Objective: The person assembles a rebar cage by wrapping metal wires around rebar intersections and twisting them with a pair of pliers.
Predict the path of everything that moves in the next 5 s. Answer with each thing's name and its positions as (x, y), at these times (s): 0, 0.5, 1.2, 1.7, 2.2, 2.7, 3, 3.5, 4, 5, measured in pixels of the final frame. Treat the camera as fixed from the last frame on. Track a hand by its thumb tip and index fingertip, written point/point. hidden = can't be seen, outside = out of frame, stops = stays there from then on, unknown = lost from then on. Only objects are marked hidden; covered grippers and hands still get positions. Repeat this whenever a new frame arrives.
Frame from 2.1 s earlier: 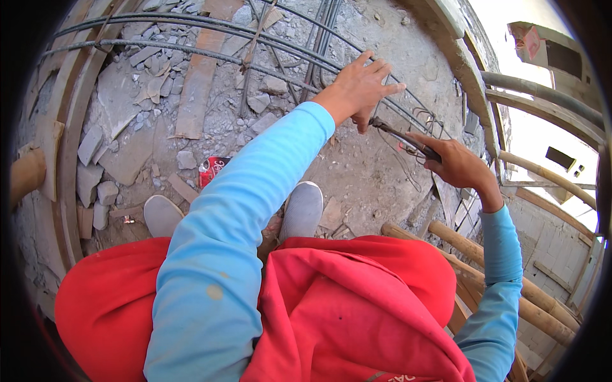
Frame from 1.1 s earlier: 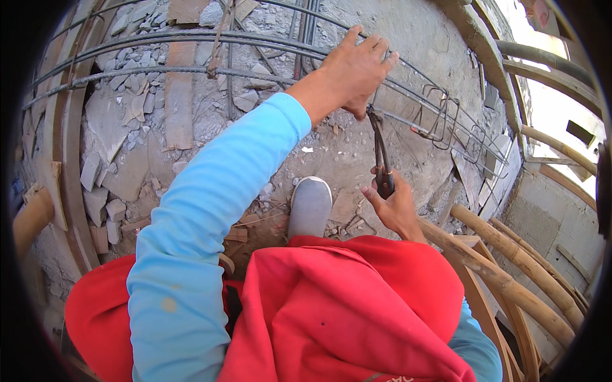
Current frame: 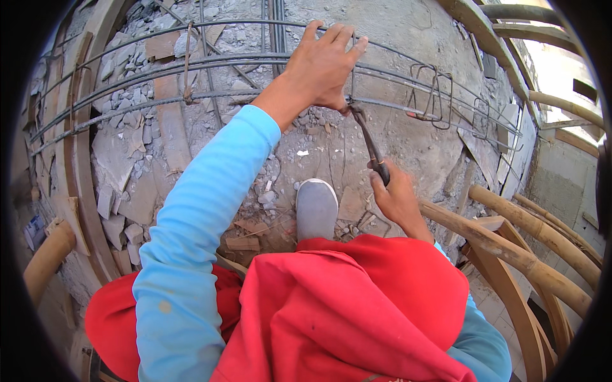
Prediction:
metal pliers with dark handles: (371, 146) (358, 146) (403, 120) (396, 75) (405, 126) (400, 139) (407, 122) (406, 119) (405, 129) (401, 125)
thin metal tie wire: (344, 145) (332, 152) (361, 100) (375, 45) (362, 103) (360, 102) (364, 101) stops
right hand: (372, 177)/(375, 166) (340, 177)/(355, 163) (442, 148)/(430, 115) (428, 45)/(405, 45) (440, 159)/(411, 156) (419, 186)/(413, 155) (440, 158)/(435, 115) (433, 147)/(442, 141) (418, 148)/(418, 142) (411, 168)/(431, 164)

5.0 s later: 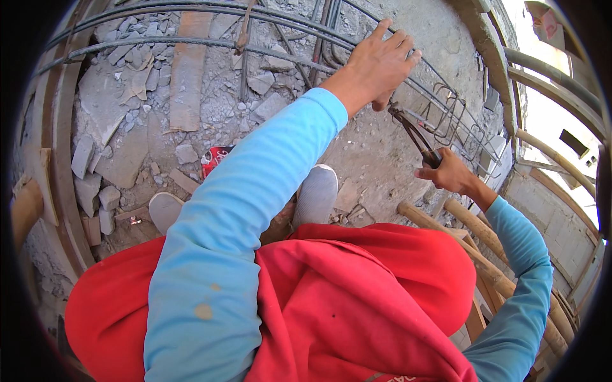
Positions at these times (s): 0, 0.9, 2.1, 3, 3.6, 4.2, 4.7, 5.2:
metal pliers with dark handles: (416, 136) (427, 140) (428, 128) (437, 118) (438, 121) (433, 128) (430, 137) (428, 136)
thin metal tie wire: (392, 105) (395, 105) (395, 101) (402, 112) (407, 114) (401, 126) stops
left hand: (374, 97)/(416, 53) (375, 101)/(416, 52) (375, 100)/(419, 52) (414, 116)/(418, 114) (432, 118)/(438, 119) (425, 142)/(433, 144) (427, 134)/(425, 147) (441, 127)/(444, 132)
right hand: (416, 176)/(435, 176) (443, 177)/(446, 144) (444, 157)/(450, 152) (472, 137)/(470, 116) (477, 135)/(473, 122) (461, 150)/(467, 147) (438, 180)/(449, 171) (435, 180)/(450, 177)

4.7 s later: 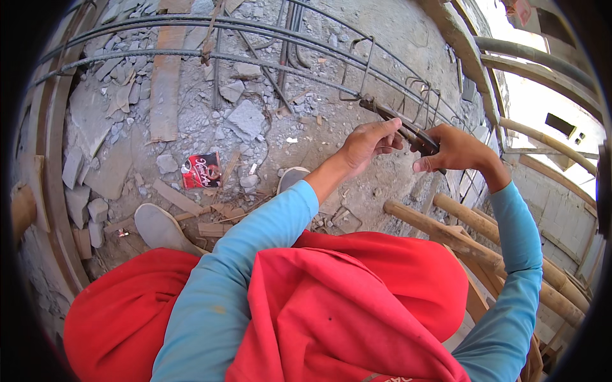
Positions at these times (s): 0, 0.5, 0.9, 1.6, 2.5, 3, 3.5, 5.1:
metal pliers with dark handles: (402, 125) (400, 125) (405, 120) (398, 133) (348, 158) (352, 155) (359, 155) (349, 144)
thin metal tie wire: (375, 111) (372, 115) hidden hidden (341, 126) (364, 128) (403, 117) (389, 134)
left hand: (397, 122)/(397, 136) (409, 111)/(414, 117) (422, 126)/(428, 133) (410, 119)/(408, 120) (361, 132)/(337, 137) (358, 120)/(359, 147) (393, 104)/(389, 132) (408, 81)/(409, 106)
right hand: (415, 166)/(427, 157) (413, 168)/(428, 163) (429, 156)/(428, 128) (406, 165)/(410, 147) (356, 187)/(347, 163) (364, 182)/(370, 154) (371, 184)/(372, 163) (375, 156)/(370, 142)

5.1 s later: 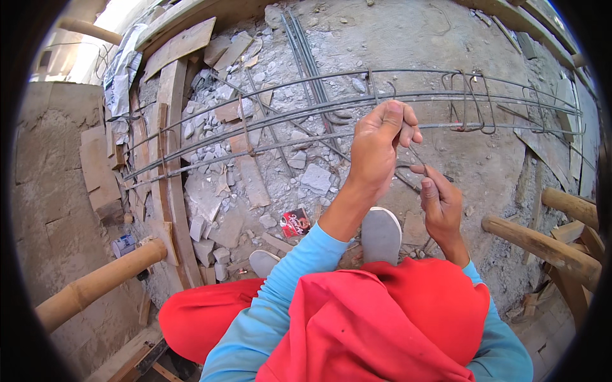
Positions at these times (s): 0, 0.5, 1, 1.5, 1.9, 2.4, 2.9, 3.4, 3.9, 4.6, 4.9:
thin metal tie wire: (417, 157) (395, 100) (391, 93) (376, 80) (370, 73) (373, 70) (366, 72) (368, 70) (365, 69) (368, 71) (376, 74)
left hand: (393, 101)/(413, 122) (355, 69)/(346, 71) (372, 69)/(355, 74) (374, 70)/(354, 73) (360, 47)/(363, 54) (366, 64)/(359, 70) (362, 84)/(350, 64) (359, 77)/(352, 56) (358, 62)/(343, 50) (361, 75)/(357, 56) (366, 78)/(365, 70)
right hand: (419, 182)/(417, 168) (440, 137)/(434, 121) (423, 122)/(415, 113) (391, 92)/(384, 86) (384, 89)/(378, 79) (385, 85)/(379, 65) (386, 82)/(375, 68) (379, 76)/(376, 65) (367, 69)/(372, 68) (375, 72)/(379, 66) (386, 82)/(393, 73)

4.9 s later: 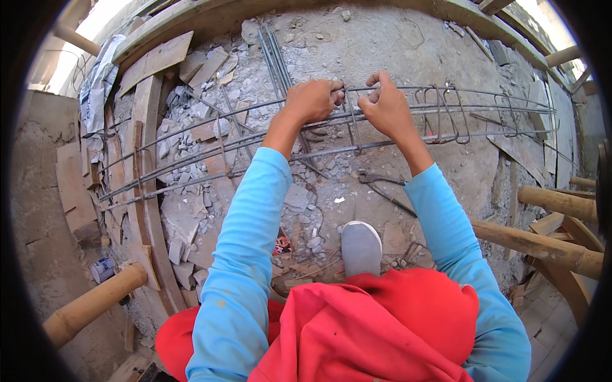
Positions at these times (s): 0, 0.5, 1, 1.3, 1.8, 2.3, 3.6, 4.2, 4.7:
metal pliers with dark handles: (386, 187) (386, 187) (386, 187) (386, 187) (386, 187) (386, 187) (398, 206) (432, 160) (427, 140)
thin metal tie wire: (352, 90) (349, 91) (351, 93) (354, 80) (357, 74) (374, 46) stops
left hand: (341, 94)/(341, 86) (343, 93)/(340, 89) (341, 91)/(341, 92) (338, 93)/(342, 93) (339, 92)/(345, 92) (334, 94)/(341, 94) (360, 96)/(345, 85) (342, 95)/(345, 91) (345, 95)/(349, 90)
right hand: (362, 98)/(368, 88) (368, 102)/(361, 96) (368, 102)/(360, 100) (367, 70)/(361, 72) (360, 68)/(364, 66) (398, 92)/(397, 85) (403, 216)/(400, 216) (415, 168)/(419, 159) (409, 131)/(415, 131)

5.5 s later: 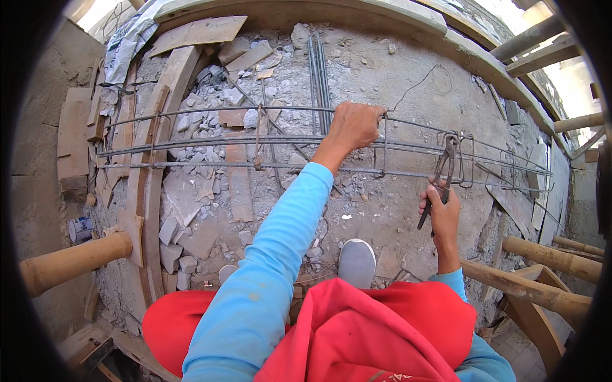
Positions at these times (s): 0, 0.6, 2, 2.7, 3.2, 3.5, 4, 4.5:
metal pliers with dark handles: (441, 177) (436, 128) (413, 96) (417, 138) (406, 89) (388, 86) (391, 92) (398, 85)
thin metal tie wire: (417, 85) (417, 85) (407, 96) (393, 119) (395, 116) (412, 92) (407, 98) (416, 90)
left hand: (378, 117)/(382, 112) (377, 117)/(378, 115) (376, 129)/(375, 127) (381, 126)/(380, 127) (398, 150)/(379, 120) (397, 152)/(377, 111) (395, 149)/(376, 112) (372, 125)/(375, 126)
right hand: (431, 186)/(431, 179) (459, 137)/(455, 134) (447, 91)/(443, 80) (440, 171)/(445, 152) (426, 64)/(417, 62) (384, 67)/(378, 68) (390, 72)/(386, 77) (404, 59)/(399, 62)

